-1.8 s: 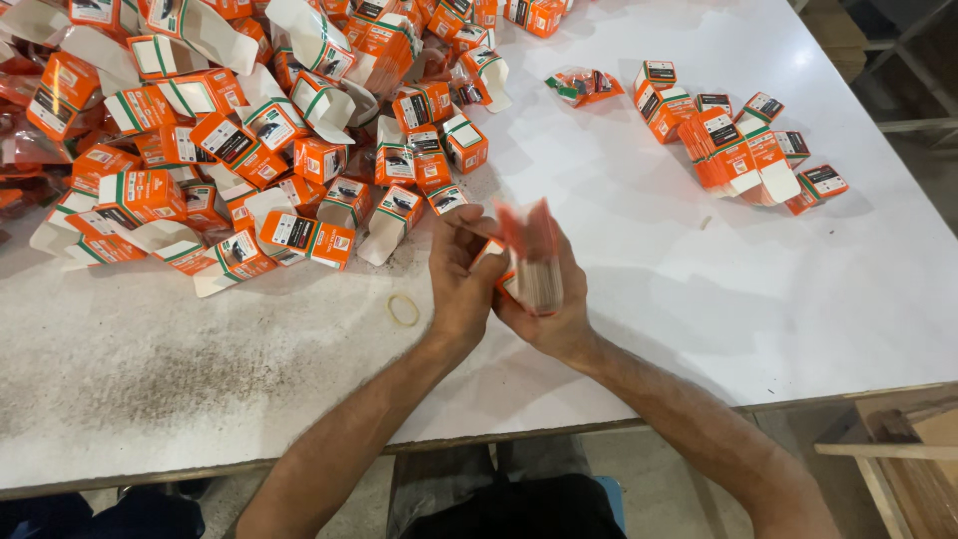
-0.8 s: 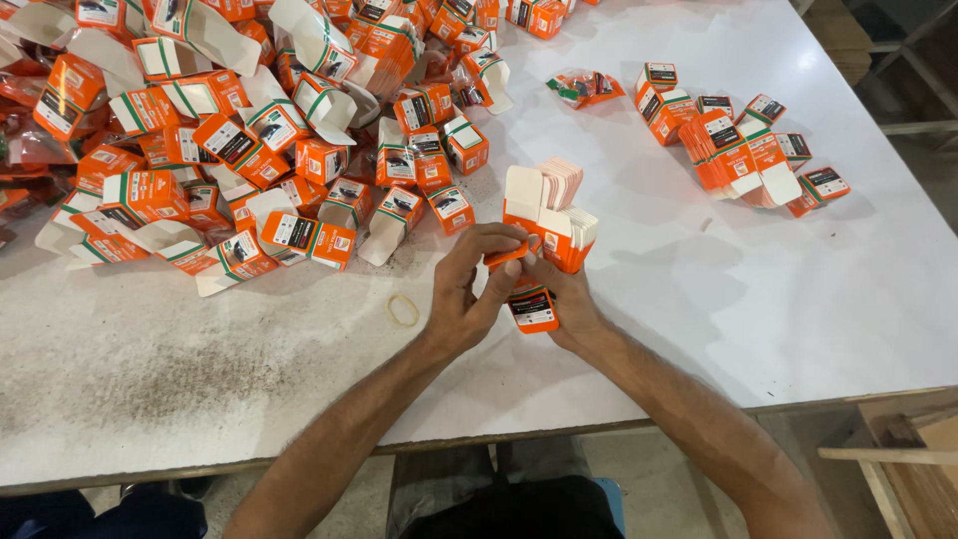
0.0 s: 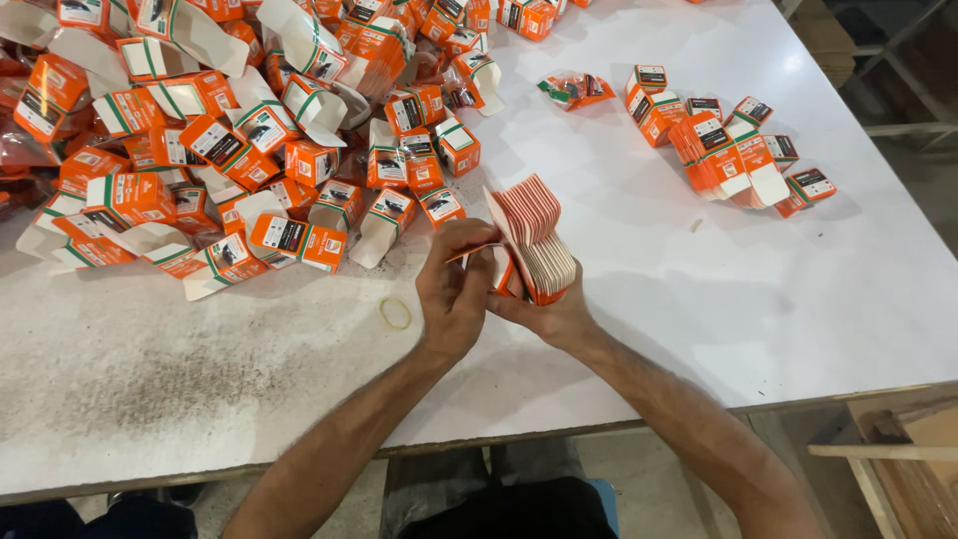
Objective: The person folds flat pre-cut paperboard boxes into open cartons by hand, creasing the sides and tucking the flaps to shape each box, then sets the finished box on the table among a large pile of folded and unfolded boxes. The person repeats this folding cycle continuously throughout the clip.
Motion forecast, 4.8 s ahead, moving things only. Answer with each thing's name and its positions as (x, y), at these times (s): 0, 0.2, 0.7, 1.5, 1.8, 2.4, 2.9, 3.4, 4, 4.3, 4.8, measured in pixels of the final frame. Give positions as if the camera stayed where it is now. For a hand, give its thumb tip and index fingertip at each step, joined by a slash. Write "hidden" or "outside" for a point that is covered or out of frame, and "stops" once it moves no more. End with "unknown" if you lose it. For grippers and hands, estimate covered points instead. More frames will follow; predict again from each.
stack of flat orange box blanks: (536, 240) (544, 227) (547, 228) (552, 231) (533, 242) (553, 225) (550, 230) (561, 227) (525, 241) (531, 236) (558, 219)
orange paperboard carton: (498, 269) (511, 275) (519, 274) (326, 114) (126, 171) stops
orange paperboard carton: hidden hidden hidden hidden (512, 234) (503, 256) (492, 251) (517, 265) (251, 68) stops
orange paperboard carton: hidden hidden hidden hidden hidden hidden hidden hidden (496, 229) (507, 252) (510, 258)
left hand: (483, 258)/(490, 237) (502, 274)/(503, 248) (494, 256)/(499, 256) (376, 185)/(339, 181) (493, 264)/(505, 213) (478, 248)/(456, 214) (472, 232)/(464, 204) (481, 242)/(492, 243) (484, 238)/(470, 189) (480, 248)/(476, 244) (480, 242)/(487, 233)
right hand: (487, 301)/(509, 227) (525, 262)/(516, 225) (528, 250)/(508, 233) (495, 278)/(522, 210) (516, 264)/(496, 239) (513, 262)/(517, 218) (500, 279)/(512, 225) (525, 251)/(516, 225) (513, 258)/(494, 243) (523, 251)/(495, 249) (511, 260)/(517, 223)

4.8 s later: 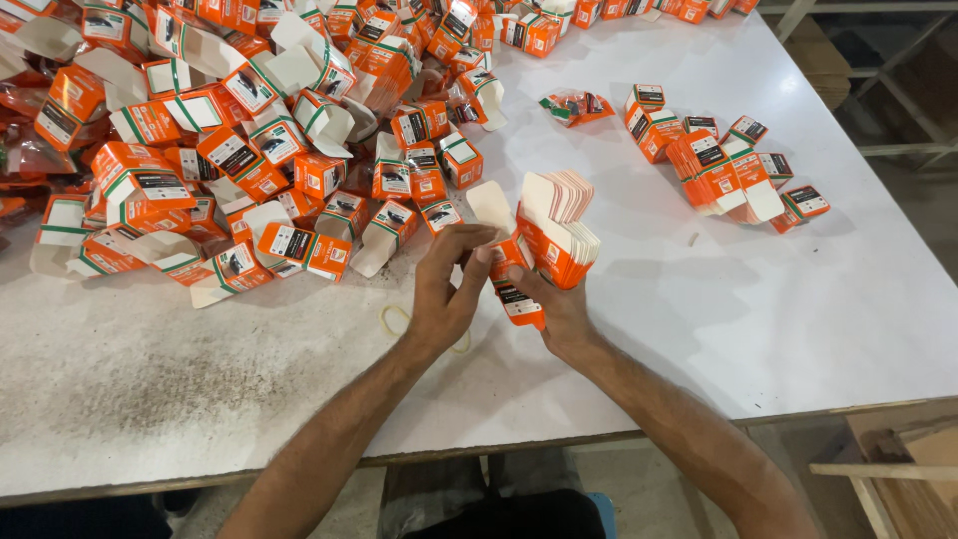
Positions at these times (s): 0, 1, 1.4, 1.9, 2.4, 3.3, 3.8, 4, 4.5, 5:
stack of flat orange box blanks: (558, 232) (546, 238) (550, 248) (523, 260) (543, 236) (533, 257) (556, 237) (545, 238) (554, 238) (533, 246)
orange paperboard carton: (510, 269) (511, 283) (438, 203) hidden hidden hidden hidden hidden hidden hidden
orange paperboard carton: hidden hidden hidden (495, 250) (501, 270) (491, 272) (511, 281) (510, 286) (520, 286) hidden
left hand: (481, 253)/(488, 245) (482, 253)/(485, 249) (438, 217)/(427, 205) (490, 271)/(493, 248) (490, 255)/(482, 219) (484, 261)/(472, 230) (488, 264)/(496, 250) (490, 259)/(486, 249) (484, 259)/(497, 262) (432, 233)/(420, 176)
right hand: (512, 272)/(518, 236) (514, 271)/(509, 244) (499, 284)/(522, 237) (507, 275)/(490, 268) (517, 274)/(508, 242) (486, 308)/(500, 246) (519, 290)/(513, 247) (522, 279)/(506, 249) (525, 271)/(509, 249) (504, 270)/(502, 238)

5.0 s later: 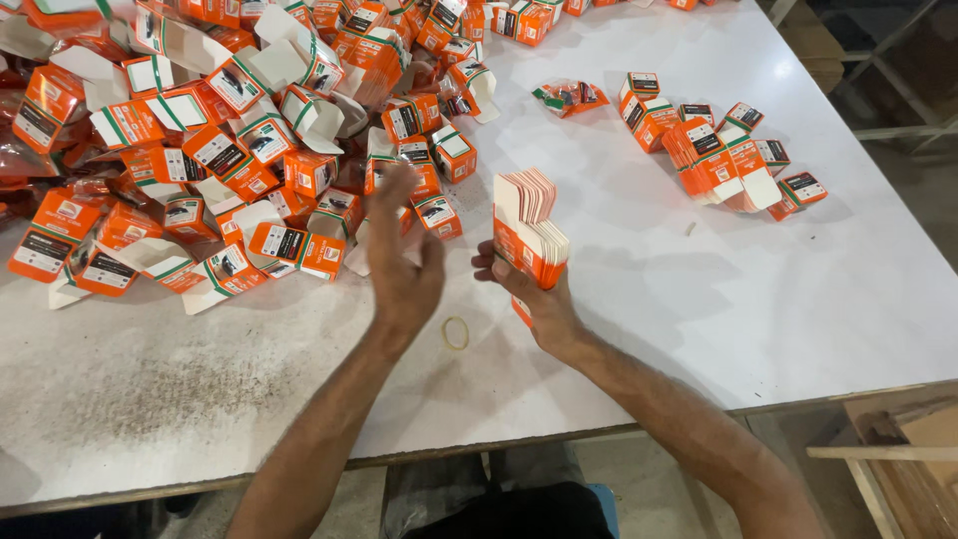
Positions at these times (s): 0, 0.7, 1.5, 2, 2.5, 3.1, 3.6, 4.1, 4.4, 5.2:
stack of flat orange box blanks: (528, 240) (536, 237) (543, 230) (561, 227) (525, 245) (524, 245) (544, 229) (540, 233) (538, 231) (531, 240)
orange paperboard carton: hidden hidden hidden hidden (498, 234) (501, 256) (503, 267) (501, 273) (504, 279) (44, 184)
left hand: (426, 229)/(412, 171) (490, 254)/(483, 219) (482, 253)/(486, 240) (488, 255)/(494, 241) (479, 252)/(472, 204) (483, 258)/(478, 251) (481, 249)/(485, 255) (476, 249)/(480, 229) (483, 247)/(481, 238) (466, 235)/(447, 194)
right hand: (500, 265)/(497, 232) (510, 271)/(499, 234) (519, 264)/(505, 237) (507, 264)/(509, 239) (508, 267)/(494, 240) (515, 262)/(490, 255) (502, 272)/(511, 227) (502, 284)/(504, 235) (510, 270)/(501, 236) (514, 255)/(501, 232)

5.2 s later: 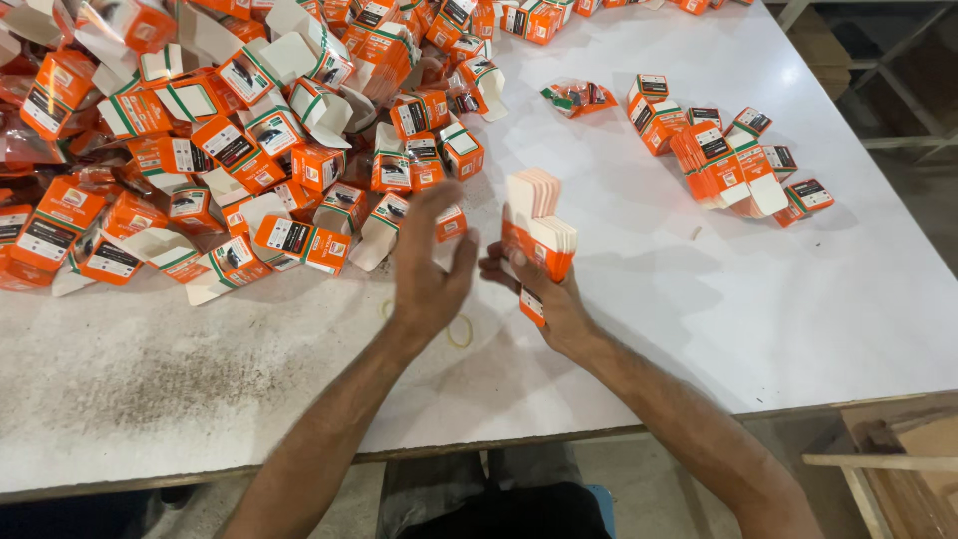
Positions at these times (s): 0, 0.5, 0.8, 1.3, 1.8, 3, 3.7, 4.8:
stack of flat orange box blanks: (536, 240) (539, 239) (547, 233) (535, 244) (539, 231) (524, 257) (549, 232) (547, 240)
orange paperboard carton: hidden (512, 256) (510, 267) (510, 266) (512, 274) (73, 72) stops
left hand: (470, 233)/(453, 191) (491, 250)/(482, 247) (495, 254)/(484, 218) (484, 253)/(491, 267) (480, 246)/(486, 232) (495, 262)/(500, 228) (487, 250)/(491, 262) (498, 252)/(484, 253)
right hand: (518, 254)/(506, 231) (530, 254)/(499, 246) (513, 263)/(511, 239) (484, 288)/(498, 251) (501, 278)/(503, 232) (504, 274)/(487, 265) (492, 276)/(507, 231) (501, 276)/(517, 236)

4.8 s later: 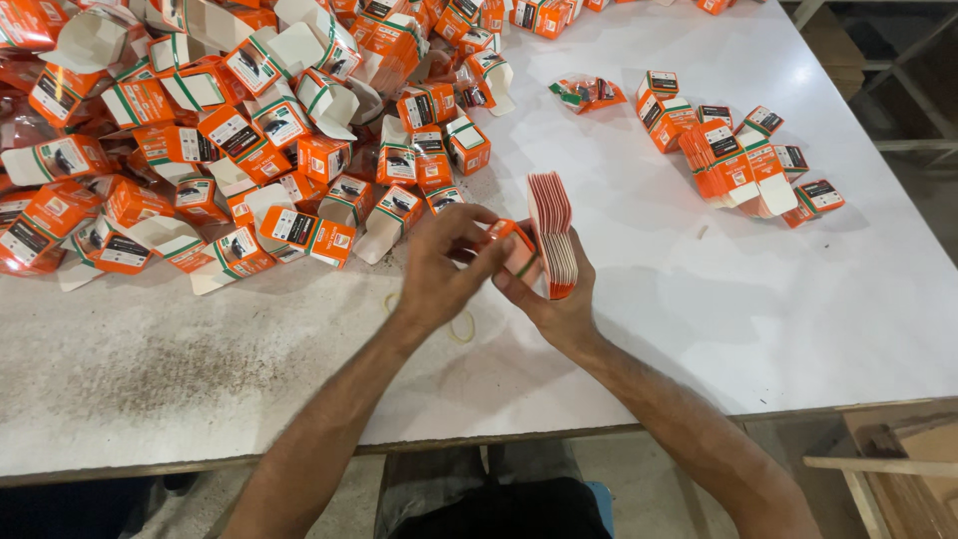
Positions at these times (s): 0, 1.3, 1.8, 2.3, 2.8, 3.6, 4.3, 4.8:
stack of flat orange box blanks: (552, 237) (548, 242) (560, 225) (565, 228) (570, 225) (556, 225) (563, 222) (567, 230)
orange paperboard carton: hidden (509, 256) (518, 270) (527, 267) (272, 57) (168, 210) stops
left hand: (503, 248)/(488, 249) (484, 231)/(481, 247) (500, 252)/(502, 235) (502, 256)/(512, 254) (397, 188)/(317, 147) (500, 254)/(494, 212) (495, 245)/(502, 229) (509, 249)/(499, 247)
right hand: (505, 272)/(522, 232) (497, 280)/(516, 229) (525, 274)/(522, 225) (533, 256)/(525, 225) (532, 248)/(529, 219) (524, 261)/(521, 224) (526, 263)/(521, 224) (512, 272)/(525, 231)

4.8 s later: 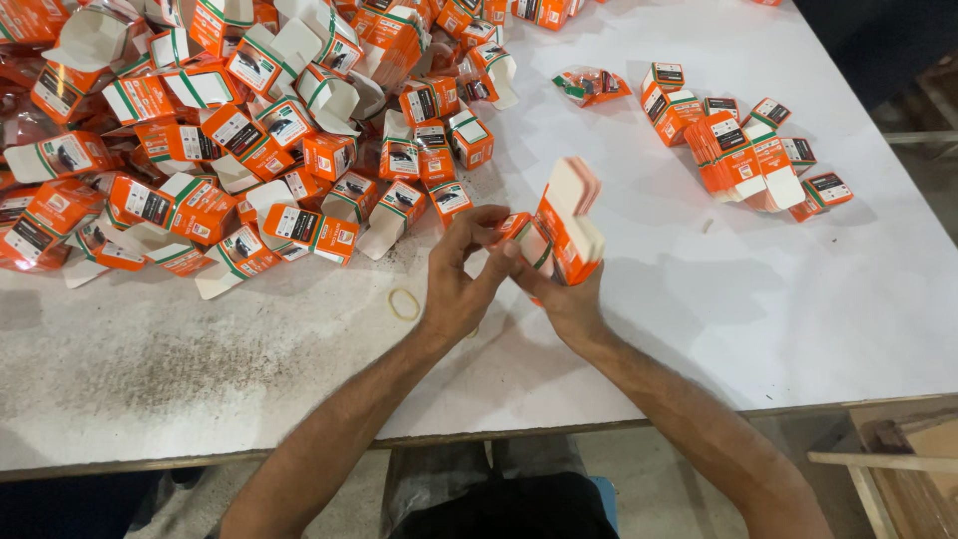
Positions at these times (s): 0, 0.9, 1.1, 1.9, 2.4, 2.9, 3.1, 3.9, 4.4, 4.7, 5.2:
stack of flat orange box blanks: (570, 225) (552, 228) (550, 228) (550, 222) (549, 234) (539, 246) (540, 249) (560, 221) (554, 216) (550, 220) (567, 230)
orange paperboard carton: (524, 247) (112, 57) stops
orange paperboard carton: hidden (522, 251) (513, 261) (520, 271) (516, 252) (348, 113) stops
orange paperboard carton: hidden hidden hidden hidden hidden (516, 241) (514, 245) (513, 248) (517, 267) (516, 271) (479, 220)
left hand: (512, 244)/(502, 242) (496, 240)/(489, 225) (501, 250)/(500, 211) (500, 247)/(500, 236) (509, 243)/(488, 245) (510, 253)/(512, 237) (509, 255)/(489, 207) (499, 249)/(501, 242) (483, 235)/(494, 222) (488, 239)/(490, 236) (459, 208)/(451, 199)
right hand: (515, 267)/(528, 226) (533, 256)/(509, 235) (513, 264)/(515, 225) (526, 255)/(518, 224) (503, 276)/(520, 229) (522, 262)/(505, 248) (523, 269)/(505, 249) (514, 266)/(518, 219) (519, 263)/(515, 222) (522, 263)/(514, 229) (512, 265)/(535, 216)

